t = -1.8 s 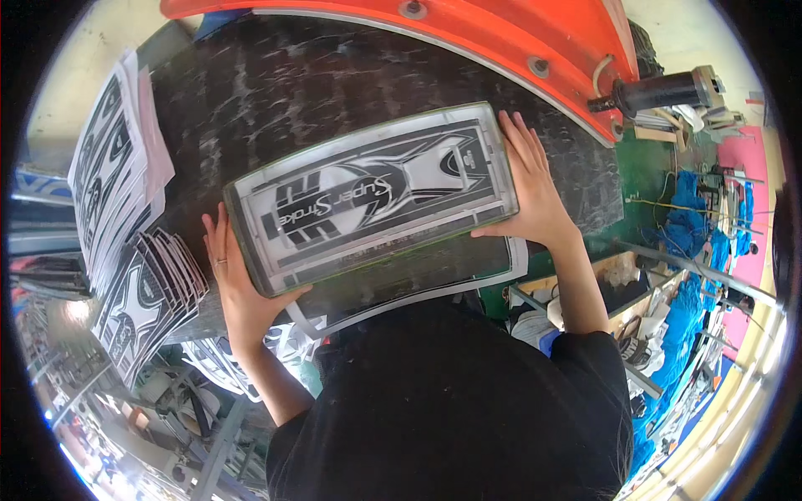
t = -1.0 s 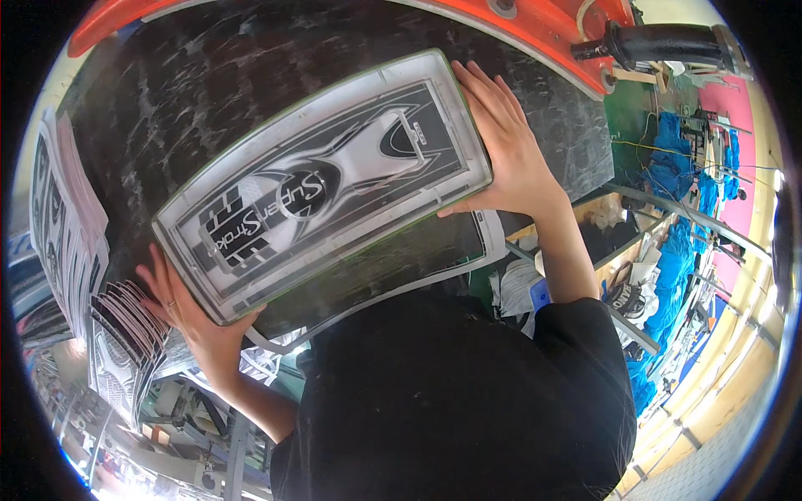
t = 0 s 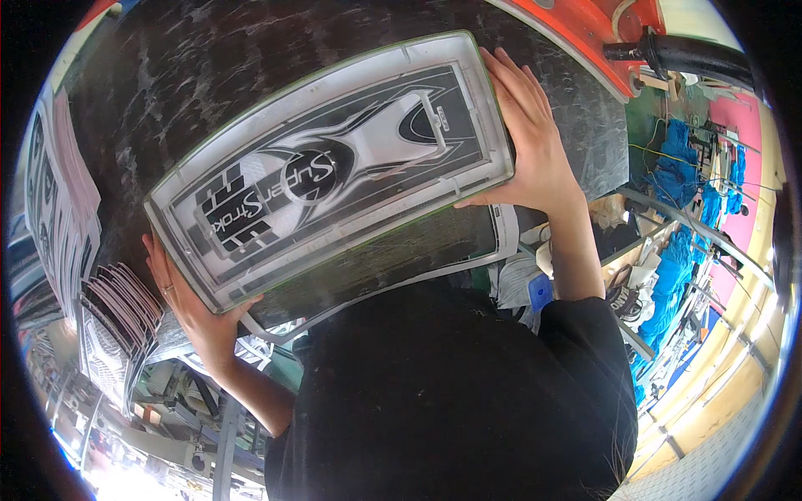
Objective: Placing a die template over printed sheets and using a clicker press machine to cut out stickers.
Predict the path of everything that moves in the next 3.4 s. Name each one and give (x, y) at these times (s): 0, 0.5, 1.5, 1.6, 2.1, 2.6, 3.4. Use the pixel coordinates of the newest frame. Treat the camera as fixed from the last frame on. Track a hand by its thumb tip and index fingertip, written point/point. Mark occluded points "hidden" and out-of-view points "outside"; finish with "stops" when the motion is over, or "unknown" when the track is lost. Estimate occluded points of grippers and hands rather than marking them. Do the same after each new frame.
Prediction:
left hand: (269, 292)/(167, 234) (264, 289)/(166, 238) (253, 296)/(166, 244) (255, 297)/(166, 244) (265, 292)/(171, 237) (268, 276)/(175, 229) (272, 275)/(178, 225)

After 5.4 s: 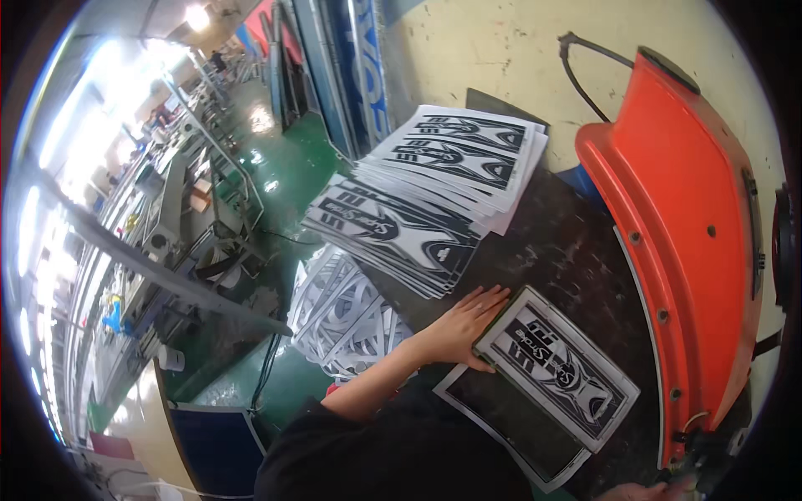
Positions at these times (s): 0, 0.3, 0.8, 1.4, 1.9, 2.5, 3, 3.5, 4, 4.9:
clear die template with green rim: (559, 368) (562, 361) (493, 417) stops
orange clicker press swing arm: (683, 244) (682, 239) (681, 232) (664, 244) (639, 243) (634, 257) (632, 258) (658, 250) (681, 260) (693, 242)
left hand: (489, 369)/(508, 296) (500, 357)/(517, 289) outside unknown

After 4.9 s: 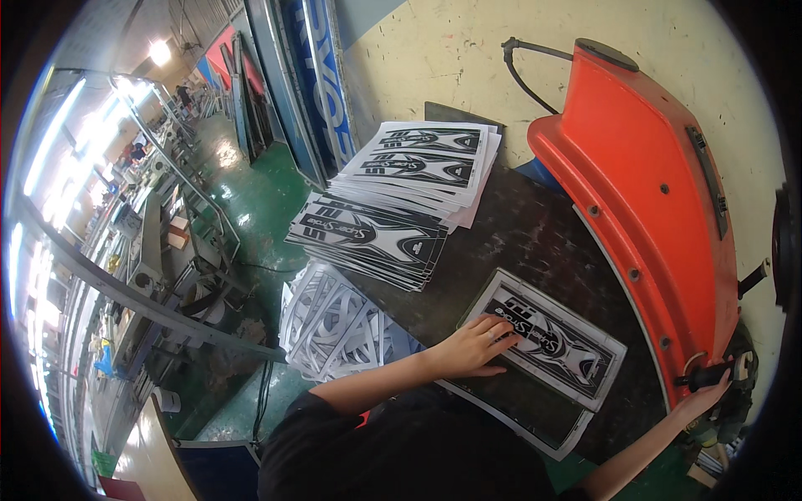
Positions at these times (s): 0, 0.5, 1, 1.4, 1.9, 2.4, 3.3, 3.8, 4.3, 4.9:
clear die template with green rim: (548, 342) (548, 342) (548, 334) (544, 331) (540, 332) (545, 322) (580, 301) (580, 290) (578, 301) (541, 340)
black and white SuperStroke sticker: (548, 343) (548, 343) (548, 343) (548, 343) (548, 343) (552, 337) (560, 325) (550, 325) (608, 379) (638, 318)
white sheet border scrap: (508, 420) (508, 420) (508, 420) (508, 420) (508, 420) (508, 420) (501, 356) (508, 356) (529, 402) (543, 418)
left hand: (501, 371)/(520, 339) (506, 372)/(520, 342) (507, 374)/(521, 340) (513, 376)/(522, 341) (513, 378)/(525, 344) (536, 368)/(537, 331) (588, 295)/(549, 292) (593, 277)/(554, 279) (581, 300)/(547, 289) (482, 442)/(546, 389)
right hand: (725, 374)/(730, 359) (717, 368)/(732, 367) (534, 384)/(564, 364) (529, 389)/(569, 375) (531, 391)/(569, 374) (558, 377)/(594, 361) (558, 377)/(573, 342) (596, 347)/(606, 321) (648, 372)/(666, 350) (665, 300)/(660, 275)

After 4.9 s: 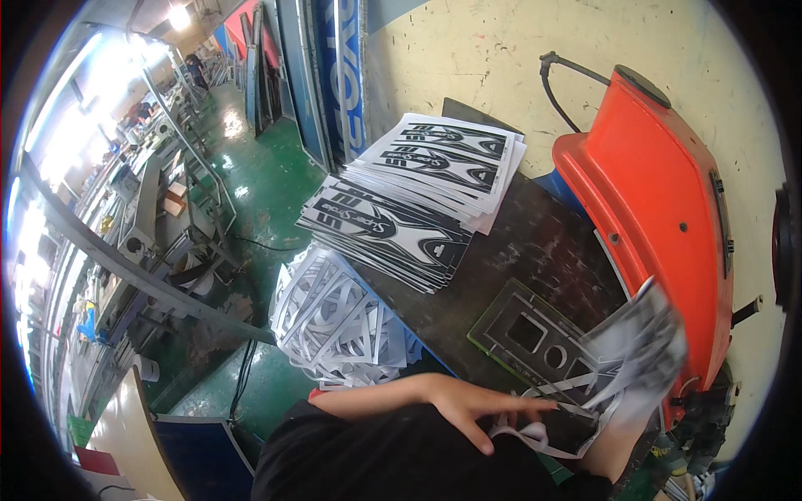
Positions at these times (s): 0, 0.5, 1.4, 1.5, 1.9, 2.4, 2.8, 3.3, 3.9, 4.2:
clear die template with green rim: (551, 354) (551, 354) (544, 350) (542, 349) (542, 333) (548, 355) stops
black and white SuperStroke sticker: (642, 344) (617, 312) (559, 381) (554, 378) (609, 372) (559, 389) (588, 395) (509, 300) (396, 237) (398, 227)
white sheet border scrap: (545, 432) (569, 415) (517, 449) (515, 448) (515, 401) (250, 301) (303, 291) (281, 289) stops
left hand: (486, 452)/(549, 404) (546, 437)/(547, 433) (505, 453)/(522, 451) (504, 454)/(523, 451) (453, 449)/(474, 449) (242, 261)/(238, 247) (336, 297)/(333, 299) (466, 328)/(464, 293) (417, 237)/(418, 205) (415, 214)/(412, 205)
right hand: (668, 331)/(666, 307) (624, 332)/(612, 331) (549, 420)/(564, 381) (552, 417)/(562, 377) (612, 385)/(609, 355) (593, 398)/(583, 372) (607, 394)/(625, 375) (504, 366)/(508, 334) (550, 395)/(553, 374) (590, 394)/(592, 378)

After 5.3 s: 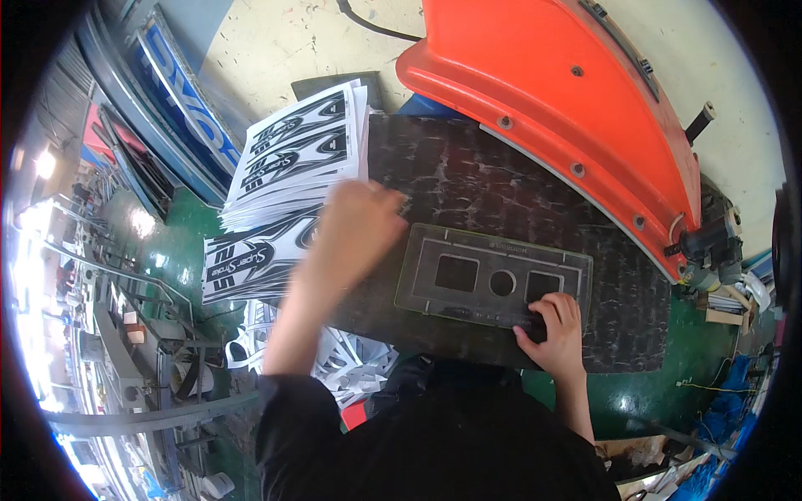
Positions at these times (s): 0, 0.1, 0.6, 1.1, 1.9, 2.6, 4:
clear die template with green rim: (499, 282) (496, 283) (506, 289) (679, 265) (569, 272) (504, 288) (504, 293)
printed sheet with two SuperStroke designs: (298, 142) (298, 142) (294, 137) (294, 140) (477, 261) (493, 262) (493, 262)
left hand: (391, 224)/(394, 202) (334, 182)/(334, 166) (310, 172)/(307, 151) (294, 142)/(297, 137) (499, 375)/(514, 322) (408, 328)/(388, 247) (403, 338)/(384, 262)
right hand: (524, 326)/(536, 309) (512, 326)/(530, 305) (502, 335)/(535, 305) (613, 347)/(642, 313) (556, 343)/(597, 312) (542, 340)/(591, 271) (542, 355)/(588, 277)

